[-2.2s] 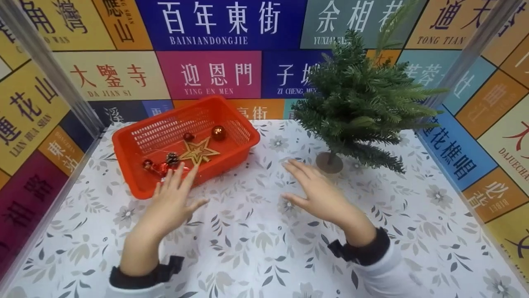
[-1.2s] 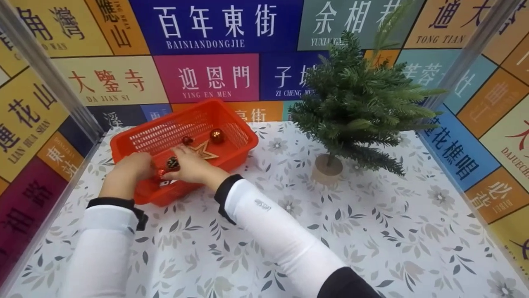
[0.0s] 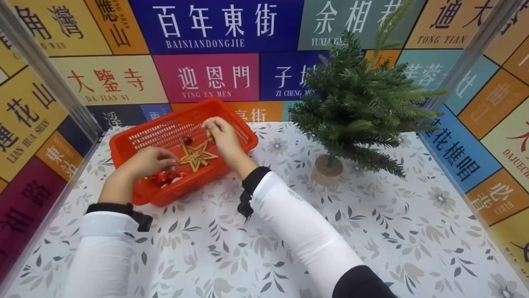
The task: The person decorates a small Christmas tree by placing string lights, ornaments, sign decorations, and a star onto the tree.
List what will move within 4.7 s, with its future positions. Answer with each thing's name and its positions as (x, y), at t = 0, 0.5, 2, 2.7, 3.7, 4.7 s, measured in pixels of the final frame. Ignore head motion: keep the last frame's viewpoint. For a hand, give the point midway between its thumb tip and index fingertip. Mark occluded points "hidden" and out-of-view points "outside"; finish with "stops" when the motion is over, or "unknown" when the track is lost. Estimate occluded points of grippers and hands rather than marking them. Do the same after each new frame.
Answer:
thin wire string lights: (192, 147) (202, 128) (297, 187) (322, 197) (290, 212) (293, 235)
left hand: (183, 160) (182, 146) (274, 219) (299, 231) (287, 205) (308, 216)
right hand: (210, 120) (238, 99) (335, 185) (357, 204) (349, 209) (312, 244)

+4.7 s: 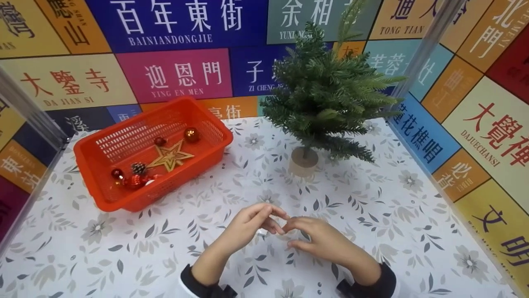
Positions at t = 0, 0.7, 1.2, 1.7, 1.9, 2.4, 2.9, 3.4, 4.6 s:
thin wire string lights: (271, 227) (271, 204) (262, 196) (272, 204) (274, 207) (288, 211) (299, 208) (297, 179) (317, 135)
left hand: (285, 207) (278, 188) (270, 194) (262, 190) (263, 193) (275, 185) (300, 209) (269, 168) (273, 103)
right hand: (291, 234) (277, 221) (269, 205) (294, 211) (297, 211) (306, 205) (311, 201) (340, 197) (384, 161)

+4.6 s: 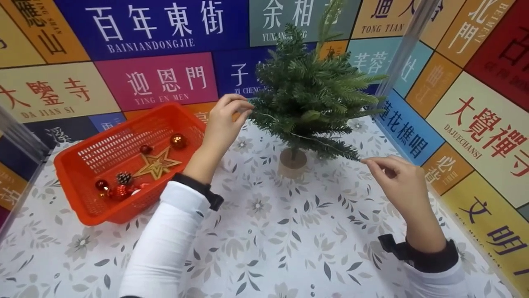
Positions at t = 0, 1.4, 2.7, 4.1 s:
thin wire string lights: (303, 137) (306, 133) (321, 154) (340, 169)
left hand: (257, 106) (265, 102) (316, 171) (363, 175)
right hand: (370, 159) (364, 138) (357, 146) unknown

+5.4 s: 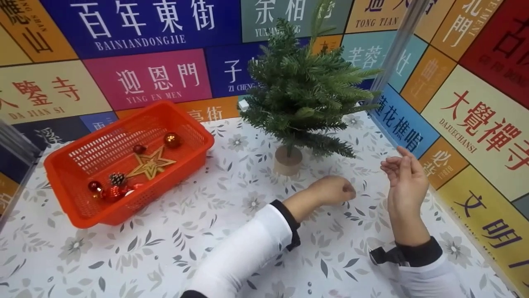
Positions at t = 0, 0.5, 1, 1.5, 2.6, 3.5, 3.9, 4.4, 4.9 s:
thin wire string lights: (369, 175) (388, 167) (386, 171) (389, 170) (388, 171) (389, 170) (391, 172) (389, 165) (391, 160)
left hand: (360, 191) (395, 139) (388, 136) (393, 160) (392, 137) (392, 145) (395, 161) (394, 152) (414, 133)
right hand: (406, 147) (410, 153) (413, 164) (415, 159) (413, 167) (414, 166) (420, 164) (418, 165) (407, 167)

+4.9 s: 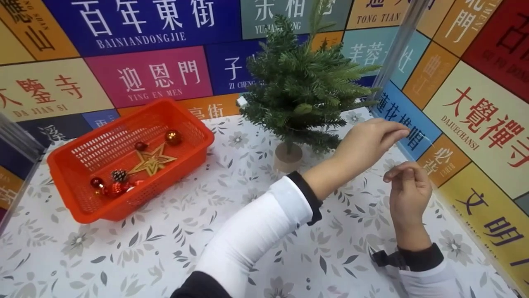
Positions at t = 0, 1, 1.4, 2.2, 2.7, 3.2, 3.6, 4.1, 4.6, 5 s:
thin wire string lights: (390, 157) (401, 149) (391, 137) (323, 88) (309, 92) (305, 62) (306, 34) (296, 15) (289, 10) (283, 18)
left hand: (413, 129) (437, 109) (388, 93) (290, 80) (253, 72) (230, 48) (229, 26) (215, 8) (213, 3) (212, 18)
right hand: (406, 164) (406, 161) (412, 159) (412, 129) (416, 120) (422, 88) (405, 63) (396, 43) (379, 32) (366, 34)

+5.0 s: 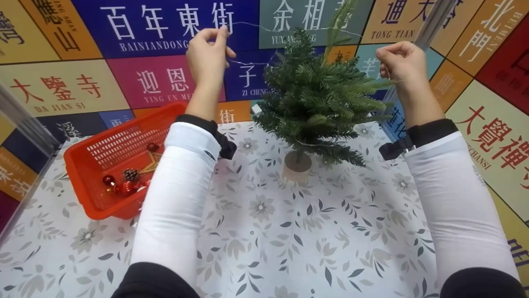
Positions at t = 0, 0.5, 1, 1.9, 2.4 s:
thin wire string lights: (302, 31) (293, 47) (295, 39) (262, 70) (274, 60)
left hand: (233, 28) (230, 54) (231, 41) (242, 7) (256, 2)
right hand: (382, 50) (367, 63) (377, 47) (388, 10) (381, 12)

